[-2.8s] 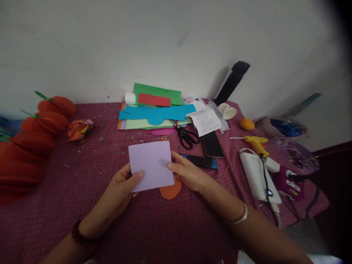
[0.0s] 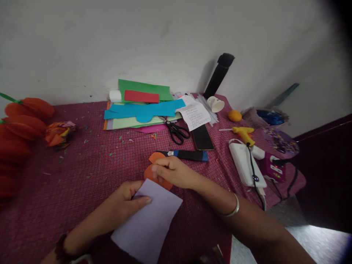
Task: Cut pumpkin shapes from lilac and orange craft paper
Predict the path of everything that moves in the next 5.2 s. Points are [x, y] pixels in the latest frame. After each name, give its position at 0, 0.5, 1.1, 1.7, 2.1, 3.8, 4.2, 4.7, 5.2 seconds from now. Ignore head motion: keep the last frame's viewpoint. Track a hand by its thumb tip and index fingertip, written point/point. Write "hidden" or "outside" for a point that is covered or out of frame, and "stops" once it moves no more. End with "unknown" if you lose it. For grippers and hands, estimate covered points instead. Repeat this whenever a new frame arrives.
lilac paper sheet: [147, 219] [152, 187] [139, 165] [137, 177] [138, 177] [141, 176] [141, 173] [147, 183] [147, 183]
left hand: [153, 200]/[154, 202] [136, 195]/[132, 199] [133, 170]/[132, 175] [123, 172]/[122, 172] unknown
right hand: [150, 168]/[159, 180] [155, 168]/[159, 173] [152, 164]/[151, 164] [155, 164]/[152, 164] [162, 167]/[160, 172] [159, 154]/[153, 154] [162, 147]/[148, 150] [153, 173]/[149, 167] [156, 156]/[151, 160]

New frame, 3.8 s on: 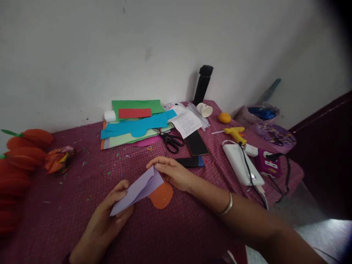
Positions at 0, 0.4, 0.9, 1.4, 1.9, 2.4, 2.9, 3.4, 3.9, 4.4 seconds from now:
lilac paper sheet: [137, 191] [139, 188] [145, 198] [145, 198] [147, 202] [138, 195] [148, 202] [145, 198] [145, 200] [148, 199]
right hand: [153, 166]/[148, 168] [155, 160]/[143, 164] [150, 186]/[145, 181] [151, 169]/[147, 174] [148, 177]/[156, 183] [150, 171]/[142, 181] [146, 180]/[147, 181] [156, 162]/[151, 179] [149, 176]/[155, 188] [152, 168]/[156, 186]

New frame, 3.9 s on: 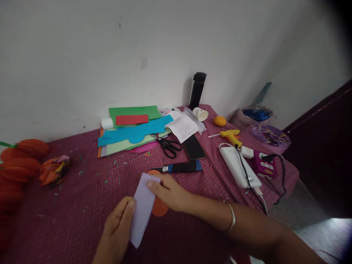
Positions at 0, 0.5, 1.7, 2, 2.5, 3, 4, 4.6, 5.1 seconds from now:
lilac paper sheet: [144, 208] [147, 207] [135, 183] [136, 181] [115, 186] [122, 187] [136, 193] stops
folded orange paper template: [155, 174] [155, 174] [155, 174] [155, 174] [149, 181] [151, 165] [143, 191] stops
left hand: [135, 201]/[135, 215] [152, 212]/[144, 221] [129, 197]/[125, 211] [129, 195]/[123, 211] [115, 190]/[111, 187] [121, 192]/[117, 188] [138, 197]/[139, 193] [138, 198]/[135, 198] [138, 197]/[135, 197]
right hand: [146, 183]/[153, 195] [150, 174]/[154, 193] [148, 178]/[153, 179] [145, 183]/[152, 184] [165, 180]/[151, 179] [164, 157]/[160, 160] [151, 183]/[155, 184] stops

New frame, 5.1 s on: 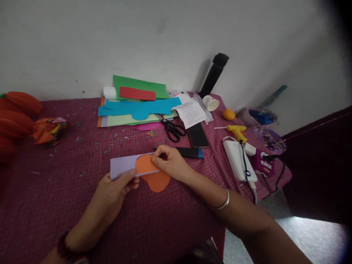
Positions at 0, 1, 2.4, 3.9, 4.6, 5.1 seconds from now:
lilac paper sheet: [134, 166] [130, 165] [138, 155] [122, 164] [127, 165] [129, 165]
folded orange paper template: [147, 164] [144, 164] [152, 157] [136, 164] [141, 165] [143, 163]
left hand: [139, 171]/[135, 170] [137, 171]/[132, 172] [109, 160]/[118, 163] [133, 167]/[128, 190] [120, 165]/[114, 184] [123, 167]/[121, 184]
right hand: [152, 159]/[157, 161] [147, 161]/[148, 151] [151, 161]/[155, 160] [151, 162]/[146, 178] [145, 165]/[150, 171] [147, 160]/[149, 166]

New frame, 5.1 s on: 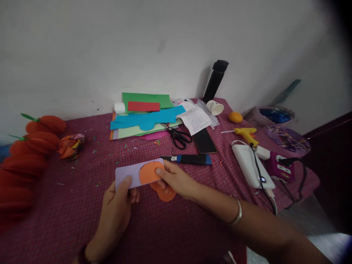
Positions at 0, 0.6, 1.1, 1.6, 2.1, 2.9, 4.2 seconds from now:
lilac paper sheet: [139, 175] [139, 174] [138, 177] [131, 176] [133, 175] [131, 177] [136, 178]
folded orange paper template: [151, 172] [151, 172] [152, 174] [143, 173] [145, 175] [144, 175] [150, 177]
left hand: [133, 177]/[132, 194] [134, 177]/[134, 192] [146, 183]/[144, 200] [140, 178]/[140, 196] [138, 178]/[139, 193] [135, 177]/[134, 199] [138, 179]/[141, 200]
right hand: [155, 169]/[157, 175] [154, 168]/[157, 172] [153, 171]/[158, 174] [161, 164]/[160, 180] [156, 174]/[158, 185] [154, 177]/[159, 178] [155, 175]/[161, 176]

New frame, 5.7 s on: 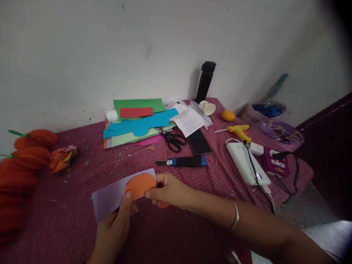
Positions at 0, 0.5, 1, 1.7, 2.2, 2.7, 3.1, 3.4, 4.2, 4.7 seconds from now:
lilac paper sheet: [124, 193] [119, 190] [104, 179] [82, 162] [90, 138] [107, 140] [111, 146] [111, 147] [109, 146] [109, 142]
folded orange paper template: [141, 186] [134, 188] [120, 177] [99, 159] [106, 139] [120, 140] [125, 144] [125, 144] [124, 144] [123, 142]
black scissors: [171, 138] [171, 138] [171, 138] [176, 142] [148, 157] [152, 151] [149, 156] stops
right hand: [139, 198]/[147, 196] [135, 198]/[150, 200] [168, 153]/[164, 151] [175, 150]/[170, 138] [155, 164]/[144, 162] [155, 159]/[148, 157] [150, 165]/[143, 160] stops

